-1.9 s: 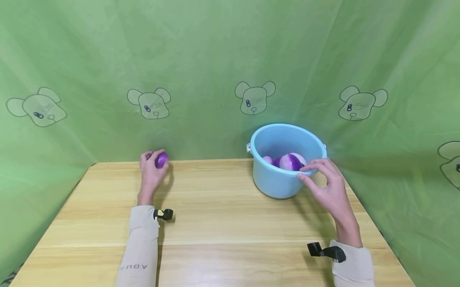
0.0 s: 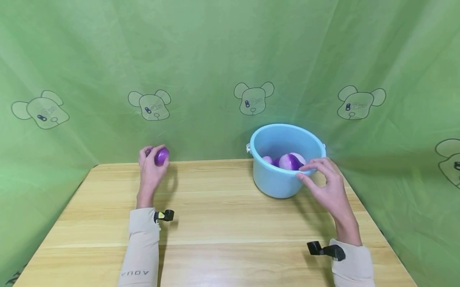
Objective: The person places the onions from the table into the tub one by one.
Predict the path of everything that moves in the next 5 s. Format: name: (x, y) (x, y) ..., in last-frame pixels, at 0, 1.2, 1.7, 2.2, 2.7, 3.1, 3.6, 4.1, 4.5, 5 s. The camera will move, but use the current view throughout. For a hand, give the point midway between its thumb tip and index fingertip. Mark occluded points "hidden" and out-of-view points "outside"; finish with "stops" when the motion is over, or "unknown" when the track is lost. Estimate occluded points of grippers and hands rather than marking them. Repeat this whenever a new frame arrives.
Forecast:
purple onion: (159, 156) (161, 153) (162, 152) (165, 150) (167, 150) (172, 149) (174, 149) (177, 148) (182, 148) (184, 148)
left hand: (178, 154) (181, 151) (182, 150) (184, 150) (188, 149) (192, 149) (195, 148) (197, 148) (202, 148) (206, 149)

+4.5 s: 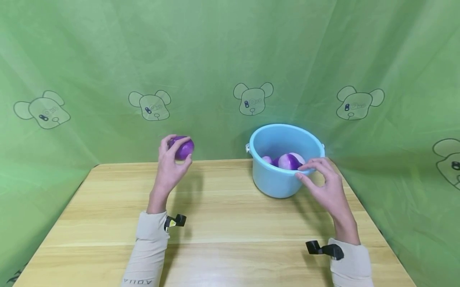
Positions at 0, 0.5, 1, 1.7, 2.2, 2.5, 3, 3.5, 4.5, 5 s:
purple onion: (182, 147) (184, 147) (192, 149) (201, 150) (209, 149) (215, 148) (224, 146) (232, 143) (252, 141) (260, 144)
left hand: (202, 148) (205, 149) (213, 150) (221, 151) (229, 150) (236, 149) (244, 147) (252, 143) (270, 142) (278, 144)

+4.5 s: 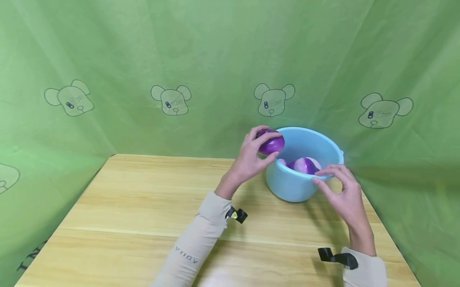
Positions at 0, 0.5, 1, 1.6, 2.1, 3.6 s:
purple onion: (270, 143) (278, 145) (284, 147) (288, 150) (290, 154) (290, 155)
left hand: (290, 145) (297, 148) (303, 149) (306, 151) (303, 153) (276, 163)

